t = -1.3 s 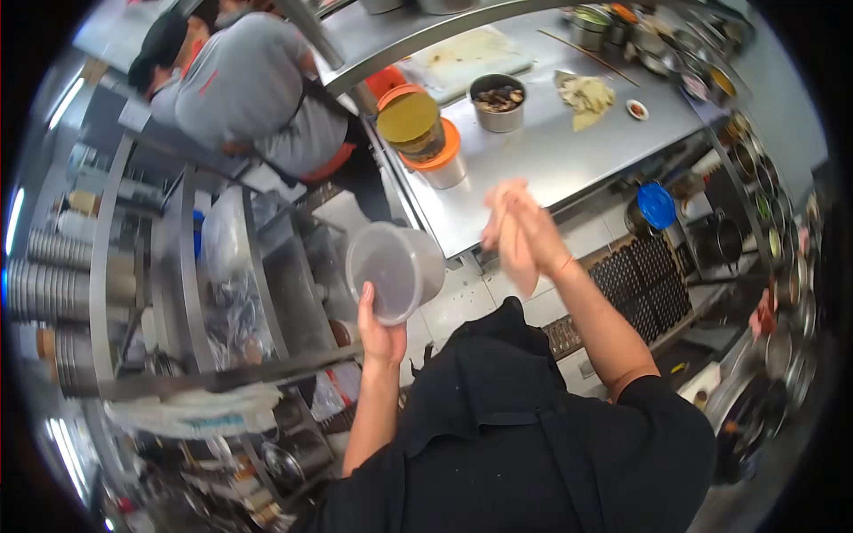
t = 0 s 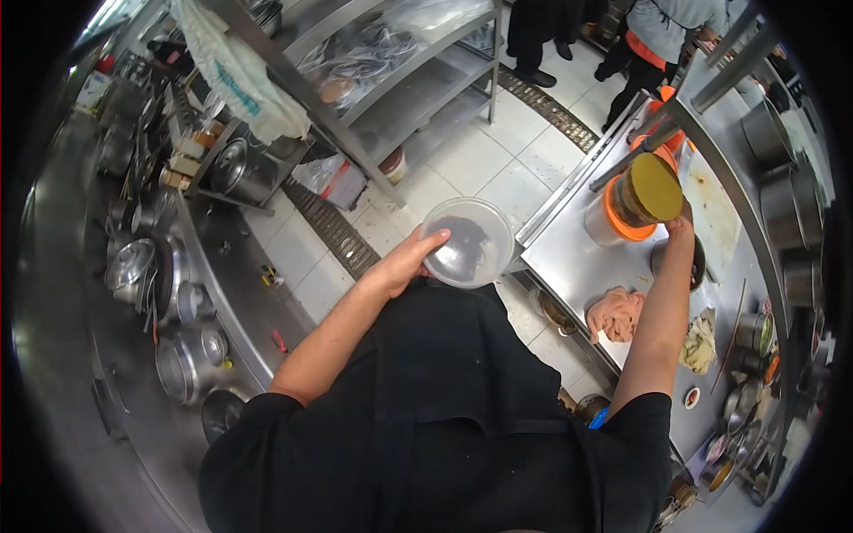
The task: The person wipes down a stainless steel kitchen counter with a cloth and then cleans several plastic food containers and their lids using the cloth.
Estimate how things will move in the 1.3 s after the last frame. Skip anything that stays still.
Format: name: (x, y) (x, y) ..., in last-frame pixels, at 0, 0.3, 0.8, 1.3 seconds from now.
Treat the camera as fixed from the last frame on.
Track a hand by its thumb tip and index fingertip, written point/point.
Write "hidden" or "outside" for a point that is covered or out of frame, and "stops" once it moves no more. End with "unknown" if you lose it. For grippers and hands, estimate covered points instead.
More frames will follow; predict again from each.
clear plastic container: (467, 243) (400, 240) (520, 253) (614, 275)
orange plastic lid: (664, 159) (682, 177) (689, 185) (687, 194)
left hand: (446, 229)/(450, 228) (380, 231)/(390, 237) (512, 240)/(503, 233) (610, 264)/(597, 251)
right hand: (670, 183)/(662, 177) (696, 192)/(690, 189) (695, 202)/(689, 196) (674, 285)/(662, 270)

